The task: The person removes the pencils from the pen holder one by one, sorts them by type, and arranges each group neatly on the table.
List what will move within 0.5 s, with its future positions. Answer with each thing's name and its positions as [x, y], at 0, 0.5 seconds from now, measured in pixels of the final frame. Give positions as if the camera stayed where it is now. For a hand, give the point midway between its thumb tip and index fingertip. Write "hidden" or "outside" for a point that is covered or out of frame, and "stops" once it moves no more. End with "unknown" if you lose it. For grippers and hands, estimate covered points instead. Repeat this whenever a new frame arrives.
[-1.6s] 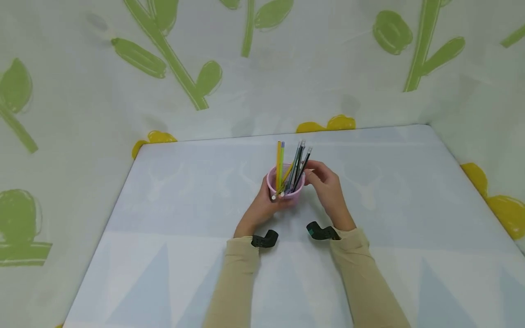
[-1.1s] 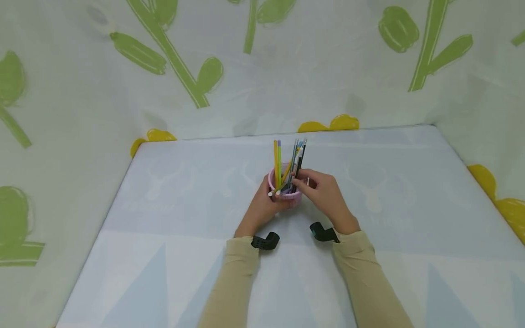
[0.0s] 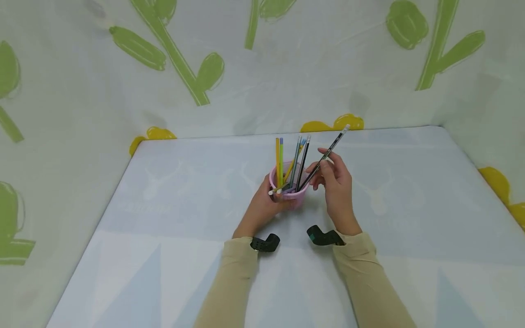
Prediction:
black striped pencil: [325, 158] [342, 158]
right hand: [320, 154] [345, 150]

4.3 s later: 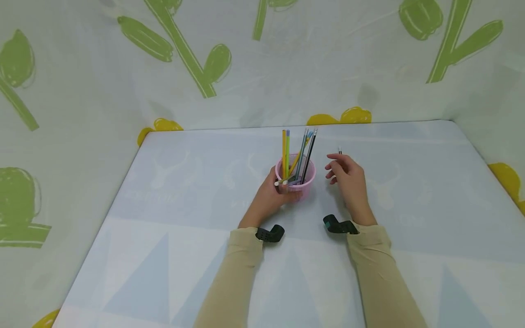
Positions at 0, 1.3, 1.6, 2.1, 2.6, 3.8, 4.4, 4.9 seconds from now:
yellow pencil with blue eraser: [284, 156] [284, 156] [284, 156] [284, 156] [284, 156] [279, 161] [267, 158] [251, 152]
left hand: [293, 177] [292, 177] [292, 177] [290, 177] [281, 172] [279, 161] [267, 156] [251, 151]
right hand: [331, 158] [311, 160] [310, 162] [301, 168] stops

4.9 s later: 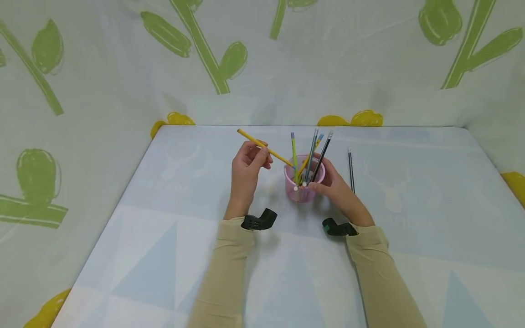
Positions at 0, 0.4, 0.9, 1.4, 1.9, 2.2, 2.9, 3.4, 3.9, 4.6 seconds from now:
yellow pencil with blue eraser: [265, 148] [252, 148] [255, 150] [260, 154] [255, 159] [256, 165] [256, 167] stops
left hand: [265, 146] [249, 146] [252, 151] [261, 156] [260, 165] [260, 172] [259, 175] [257, 176] [255, 176] [258, 170]

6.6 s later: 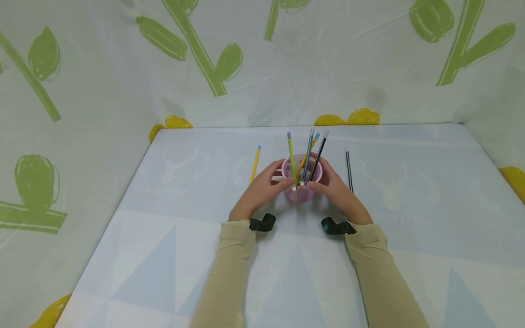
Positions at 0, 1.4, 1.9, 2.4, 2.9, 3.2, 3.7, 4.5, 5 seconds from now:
black pencil with white eraser: [319, 156] [319, 156] [319, 156] [323, 159] [329, 162] [333, 160] [344, 157] [362, 152] [363, 154]
left hand: [291, 170] [299, 175] stops
right hand: [308, 167] [307, 168] [308, 168] [311, 170] [318, 166] [324, 161] [343, 152] [362, 147] [364, 148]

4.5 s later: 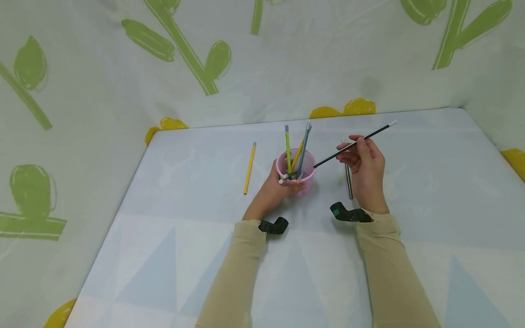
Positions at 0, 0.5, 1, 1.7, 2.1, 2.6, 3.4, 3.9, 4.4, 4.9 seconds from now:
black pencil with white eraser: [354, 144] [356, 146] [351, 149] [351, 150] [355, 151] [352, 155] [356, 155] [356, 157] [355, 160] [353, 166]
right hand: [354, 139] [355, 140] [351, 141] [350, 144] [352, 144] [350, 147] [355, 148] [356, 153] [355, 157] [355, 161]

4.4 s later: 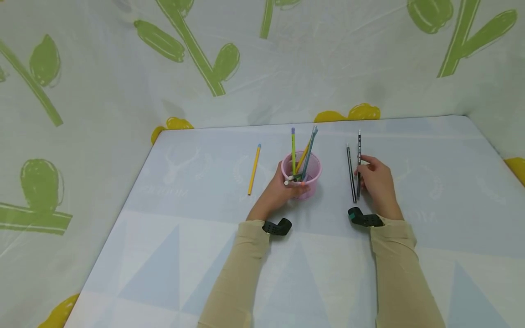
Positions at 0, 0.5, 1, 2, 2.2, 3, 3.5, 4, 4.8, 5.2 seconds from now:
right hand: [360, 161] [360, 165] [358, 166] [357, 157] [353, 156] [340, 156] [325, 160] [316, 163] [313, 158] [317, 154]

